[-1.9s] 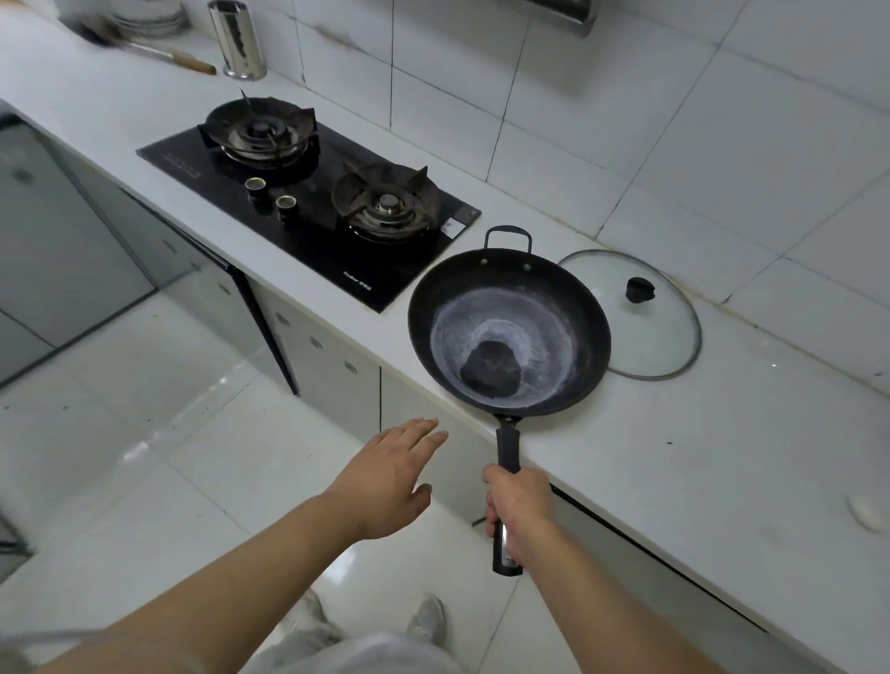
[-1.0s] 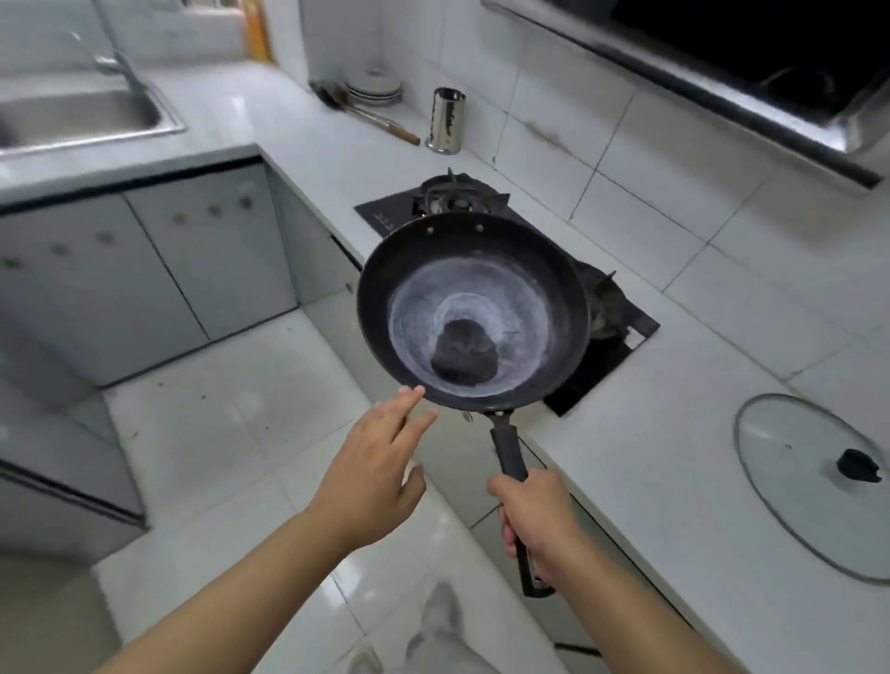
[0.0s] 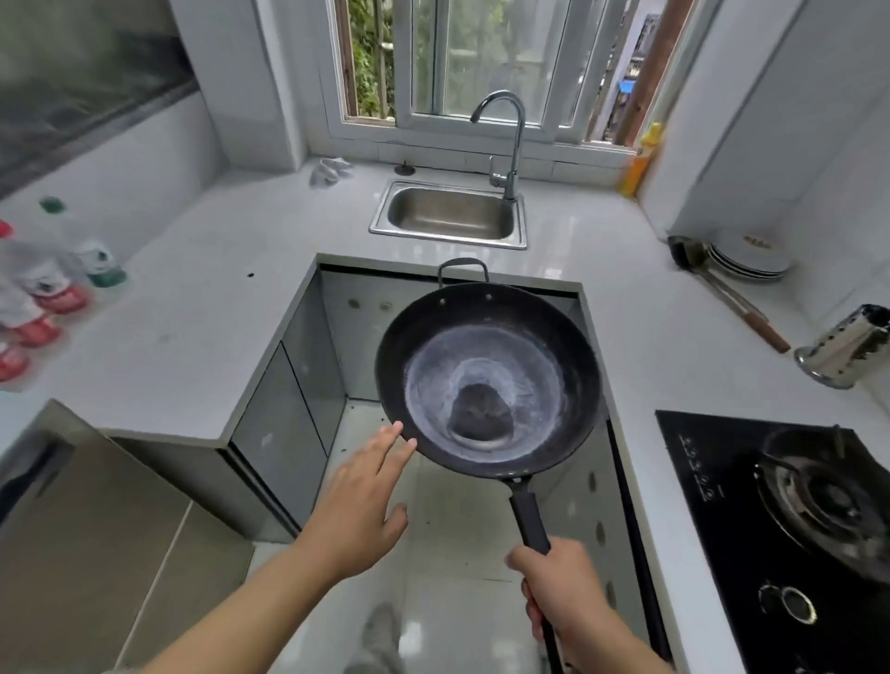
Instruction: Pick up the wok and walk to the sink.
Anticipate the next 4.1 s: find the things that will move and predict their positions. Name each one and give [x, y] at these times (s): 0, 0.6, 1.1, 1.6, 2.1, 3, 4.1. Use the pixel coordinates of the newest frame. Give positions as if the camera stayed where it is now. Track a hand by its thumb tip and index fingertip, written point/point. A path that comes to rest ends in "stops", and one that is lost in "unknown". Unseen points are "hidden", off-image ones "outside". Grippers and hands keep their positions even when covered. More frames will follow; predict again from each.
black wok with long handle: [487, 381] [457, 271] [453, 228] [442, 200] [448, 191] [444, 198] [443, 191]
left hand: [402, 504]/[410, 437] [386, 308]/[380, 290] [396, 244]/[385, 235] [388, 205]/[382, 201] [404, 193]/[396, 187] [408, 192]/[398, 188] [403, 183]/[395, 172]
right hand: [516, 573]/[531, 576] [476, 376]/[489, 382] [489, 300]/[499, 303] [464, 253]/[475, 256] [464, 232]/[472, 242] [461, 233]/[464, 236] [457, 220]/[467, 229]

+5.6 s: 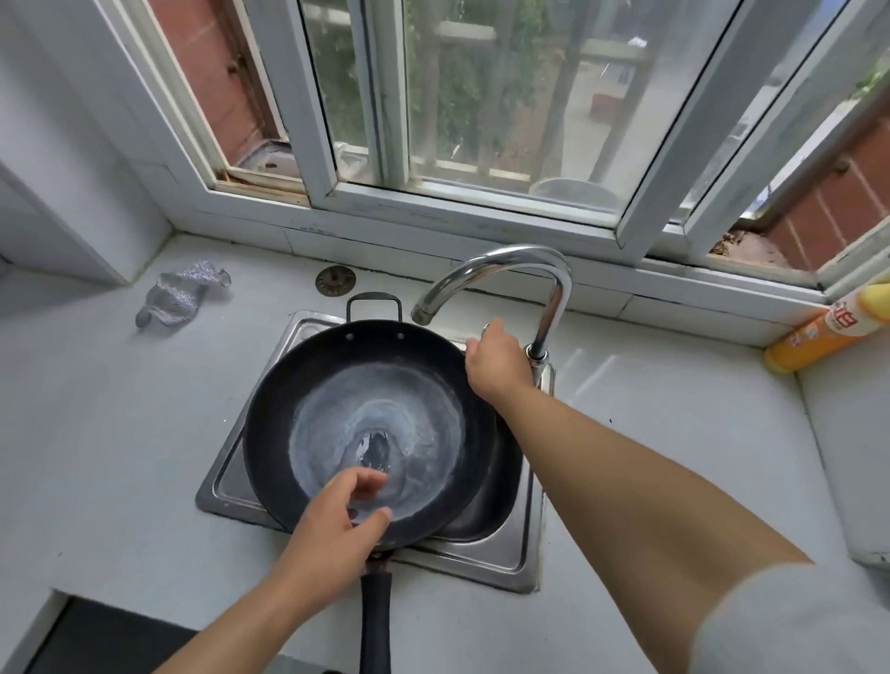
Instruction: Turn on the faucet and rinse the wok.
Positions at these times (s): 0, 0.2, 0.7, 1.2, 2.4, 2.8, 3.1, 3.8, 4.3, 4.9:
black wok with long handle: [370, 434] [370, 434] [370, 434] [370, 434] [363, 436] [349, 442] [354, 443] [352, 430] [341, 440] [333, 436]
chrome faucet lever: [489, 333] hidden hidden hidden [483, 350] stops
left hand: [387, 512]/[388, 486] [376, 501]/[377, 477] [385, 476]/[386, 459] [377, 484]/[380, 472] [318, 553]/[323, 543] [224, 566]/[230, 559] [235, 567]/[240, 562] [229, 547]/[232, 542] [219, 567]/[221, 564] [225, 589]/[229, 586]
right hand: [475, 337]/[491, 337] [481, 345]/[486, 344] [484, 349]/[481, 340] [482, 348]/[475, 340] [339, 644]/[345, 661] [329, 645]/[343, 670] [346, 667]/outside [334, 661]/outside outside [299, 667]/outside

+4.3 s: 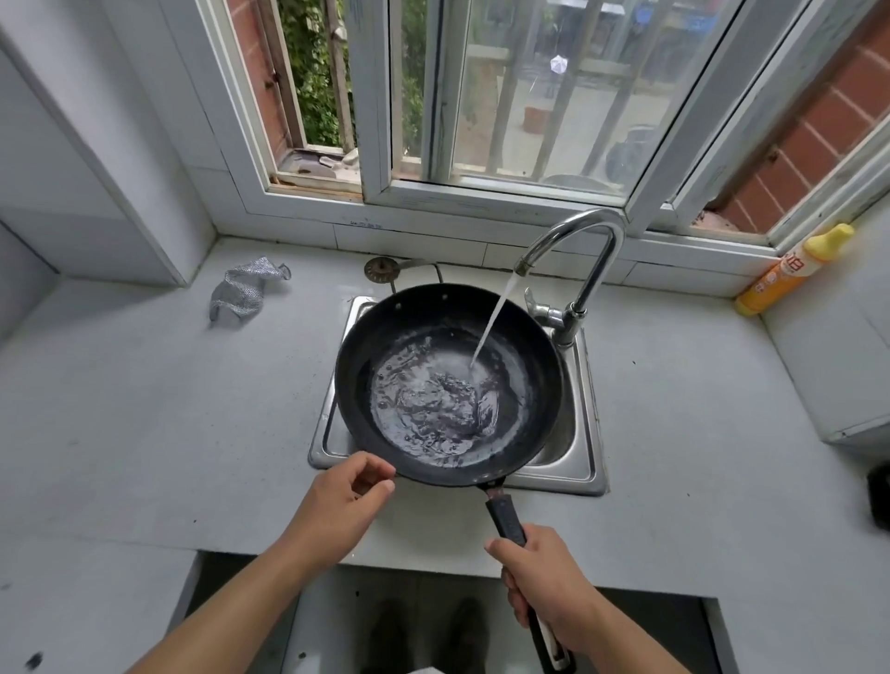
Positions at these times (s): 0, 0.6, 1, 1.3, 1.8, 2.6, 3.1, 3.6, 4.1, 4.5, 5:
black wok with long handle: [449, 385] [450, 381] [450, 389] [442, 409] [438, 425] [421, 397] [411, 368] [396, 322] [416, 328] [403, 344] [389, 364]
left hand: [390, 483]/[394, 478] [407, 493]/[411, 489] [406, 518]/[409, 514] [394, 532]/[397, 528] [388, 531]/[391, 527] [379, 523]/[383, 520] [364, 518]/[370, 511] [377, 501]/[383, 494] [386, 497]/[392, 490] [399, 505]/[404, 500] [393, 472]/[413, 499]
right hand: [490, 549]/[509, 558] [480, 539]/[513, 553] [490, 554]/[512, 564] [478, 579]/[498, 589] [477, 600]/[492, 609] [451, 572]/[476, 575] [440, 530]/[486, 552] [462, 502]/[489, 500] [468, 490]/[507, 500] [475, 491]/[498, 495] [438, 533]/[467, 528]

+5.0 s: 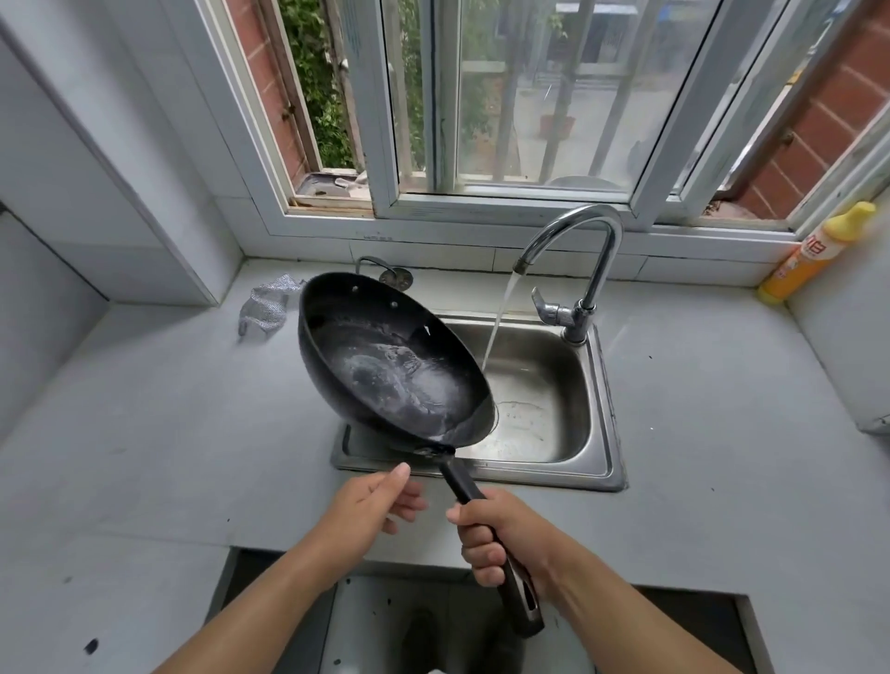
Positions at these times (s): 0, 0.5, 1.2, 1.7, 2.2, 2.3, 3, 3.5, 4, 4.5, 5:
black wok with long handle: [395, 363] [362, 351] [354, 336] [361, 373] [427, 363] [443, 363] [493, 365] [477, 358] [465, 346] [439, 333] [436, 329]
left hand: [403, 465]/[423, 491] [433, 450]/[458, 474] [445, 433]/[457, 456] [428, 440]/[439, 453] [489, 442]/[479, 480] [502, 447]/[493, 484] [548, 472]/[534, 496] [532, 463]/[518, 482] [520, 446]/[507, 464] [511, 430]/[505, 445] [512, 407]/[523, 430]
right hand: [445, 521]/[473, 515] [431, 529]/[459, 514] [453, 501]/[444, 479] [403, 529]/[418, 516] [438, 535]/[453, 524] [450, 539]/[460, 525] [488, 550]/[510, 553] [479, 536]/[480, 509] [475, 514]/[482, 499] [482, 502]/[484, 494] [501, 459]/[503, 457]

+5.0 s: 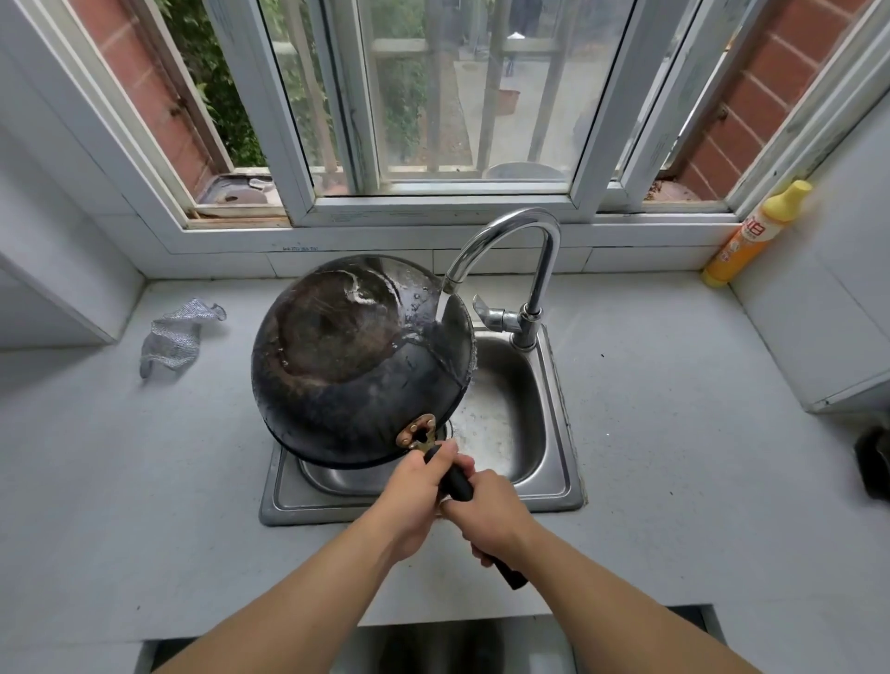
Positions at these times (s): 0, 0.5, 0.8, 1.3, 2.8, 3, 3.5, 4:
black wok with long handle: [363, 360] [376, 365] [402, 347] [410, 349] [422, 370] [434, 371] [429, 388] [413, 394]
left hand: [455, 442]/[469, 466] [470, 438]/[491, 452] [487, 432]/[504, 446] [495, 431]/[512, 448] [501, 456]/[514, 472] [511, 459]/[516, 472] [512, 480]/[523, 492] [497, 489]/[510, 503]
right hand: [448, 501]/[451, 496] [476, 496]/[474, 494] [487, 491]/[486, 493] [503, 487]/[499, 486] [503, 512]/[499, 496] [510, 516]/[505, 497] [517, 541]/[504, 512] [499, 554]/[487, 531]

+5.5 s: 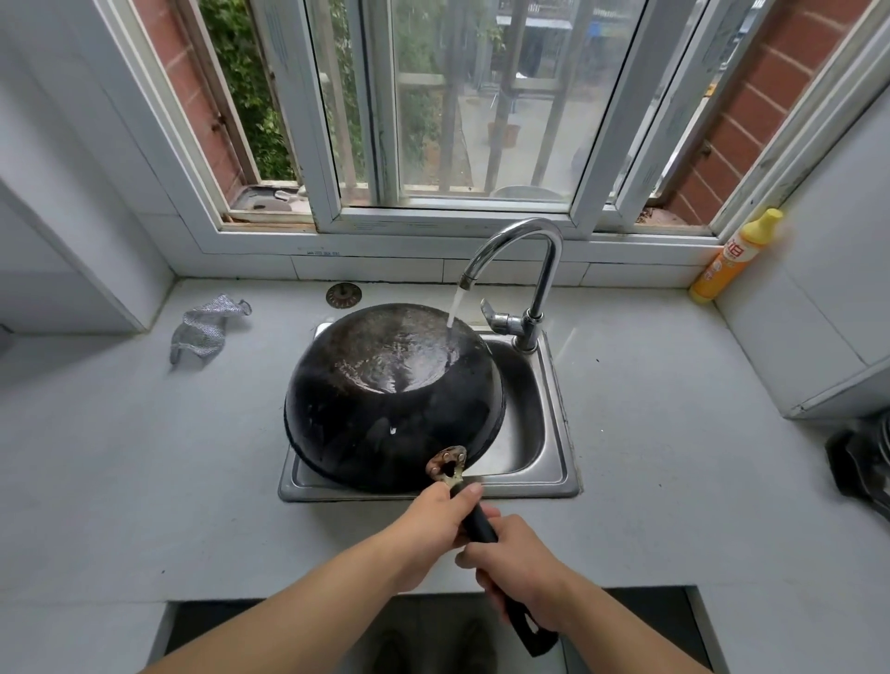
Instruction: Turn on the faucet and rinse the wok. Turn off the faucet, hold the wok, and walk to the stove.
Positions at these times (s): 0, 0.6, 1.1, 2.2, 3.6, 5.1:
black wok with long handle: [394, 397] [360, 390] [323, 379] [299, 351] [288, 377] [312, 359]
left hand: [478, 485]/[484, 499] [447, 494]/[455, 507] [444, 487]/[447, 488] [402, 476]/[419, 492] [381, 501]/[378, 507] [393, 469]/[392, 473]
right hand: [462, 558]/[459, 538] [419, 573]/[425, 561] [427, 554]/[424, 531] [364, 548]/[379, 548] [442, 442]/[451, 431] [450, 388]/[458, 393]

